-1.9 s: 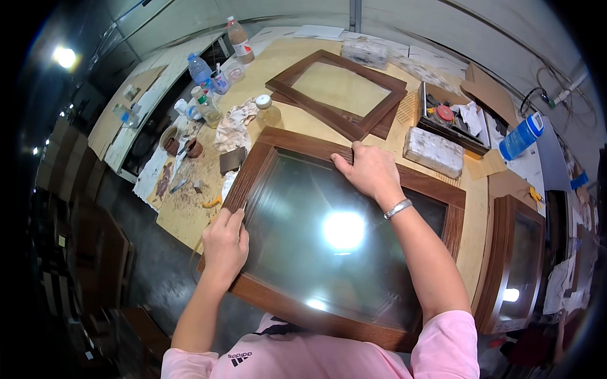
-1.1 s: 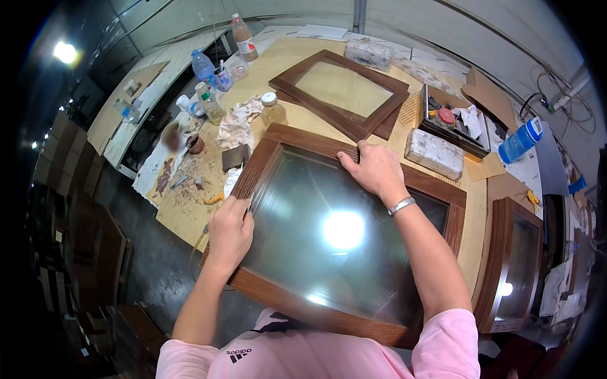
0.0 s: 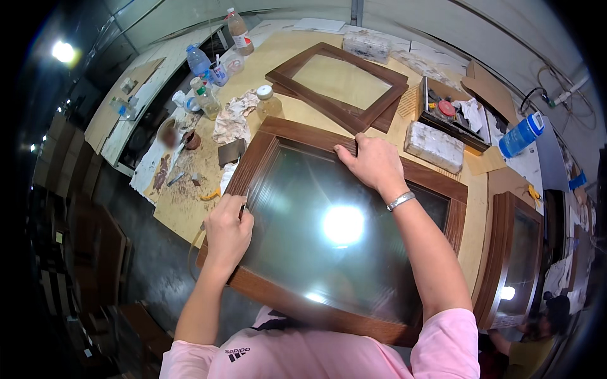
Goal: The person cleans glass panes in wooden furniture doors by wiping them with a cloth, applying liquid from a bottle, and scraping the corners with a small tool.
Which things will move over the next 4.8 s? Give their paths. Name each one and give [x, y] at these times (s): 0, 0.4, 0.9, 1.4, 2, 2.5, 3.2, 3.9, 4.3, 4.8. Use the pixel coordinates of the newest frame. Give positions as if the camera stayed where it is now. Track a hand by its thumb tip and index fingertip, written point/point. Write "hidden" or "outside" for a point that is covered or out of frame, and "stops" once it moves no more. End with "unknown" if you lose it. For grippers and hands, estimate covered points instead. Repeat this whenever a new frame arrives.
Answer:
large wooden door with glass pane: [339, 227] [338, 227] [339, 229] [340, 228] [340, 228] [340, 228] [340, 228] [342, 230] [351, 222] [362, 229]
small thin metal scraper blade: [247, 197] [244, 199] [245, 196] [246, 196] [245, 197] [245, 197] [260, 206] [312, 293] [355, 310] [376, 310]
left hand: [241, 213]/[242, 203] [239, 215]/[241, 206] [240, 211]/[240, 199] [240, 211]/[241, 201] [240, 211]/[241, 201] [240, 211]/[241, 202] [244, 212]/[244, 205] [293, 286]/[302, 286] [342, 299]/[349, 301] [373, 302]/[380, 304]
right hand: [339, 148]/[362, 153] [338, 148]/[361, 152] [339, 148]/[362, 153] [338, 148]/[362, 153] [339, 148]/[363, 153] [338, 148]/[362, 153] [341, 147]/[363, 151] [389, 154]/[404, 144] [425, 324]/[434, 315] [421, 322]/[426, 316]

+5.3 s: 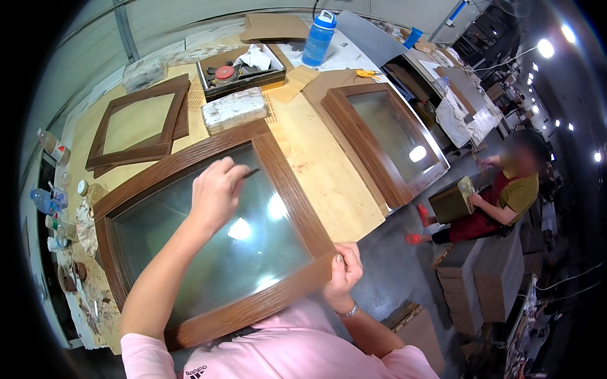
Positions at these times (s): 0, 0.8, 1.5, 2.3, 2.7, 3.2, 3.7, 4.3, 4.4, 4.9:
small thin metal scraper blade: [250, 173] [271, 191] [275, 189] stops
left hand: [241, 184]/[247, 176] [257, 195]/[262, 191] [265, 191]/[264, 188] [261, 189]/[262, 186] [265, 192]/[265, 188] stops

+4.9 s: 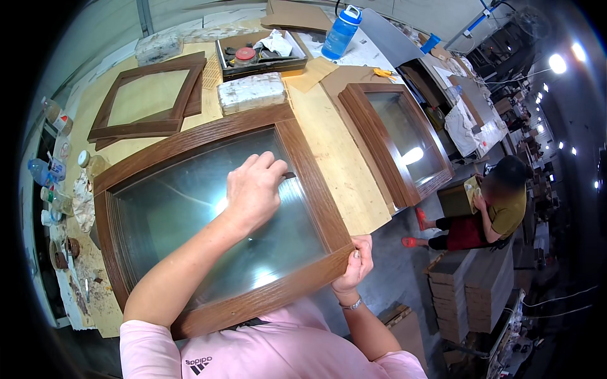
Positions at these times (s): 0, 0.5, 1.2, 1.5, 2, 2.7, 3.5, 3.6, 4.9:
small thin metal scraper blade: [289, 174] [289, 176] [293, 186] [294, 187] [290, 182] [293, 186] [289, 177] [291, 183] [251, 144]
left hand: [279, 179]/[279, 176] [278, 181]/[277, 178] [276, 183]/[277, 185] [277, 185]/[278, 188] [273, 184]/[276, 186] [276, 182]/[276, 183] [279, 180]/[278, 180] [279, 183]/[278, 183] [247, 149]/[244, 145]
right hand: [354, 250]/[345, 241] [353, 250]/[345, 241] [354, 250]/[344, 240] [354, 249]/[345, 240] [353, 251]/[345, 242] [353, 250]/[345, 241] [354, 249]/[344, 240] [354, 249]/[345, 240] [305, 189]/[324, 166]

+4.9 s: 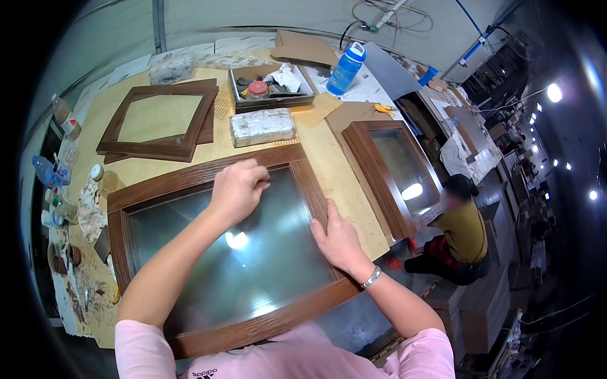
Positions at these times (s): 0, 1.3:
small thin metal scraper blade: [267, 181] [292, 206]
left hand: [263, 185]/[261, 181] [279, 202]/[277, 202]

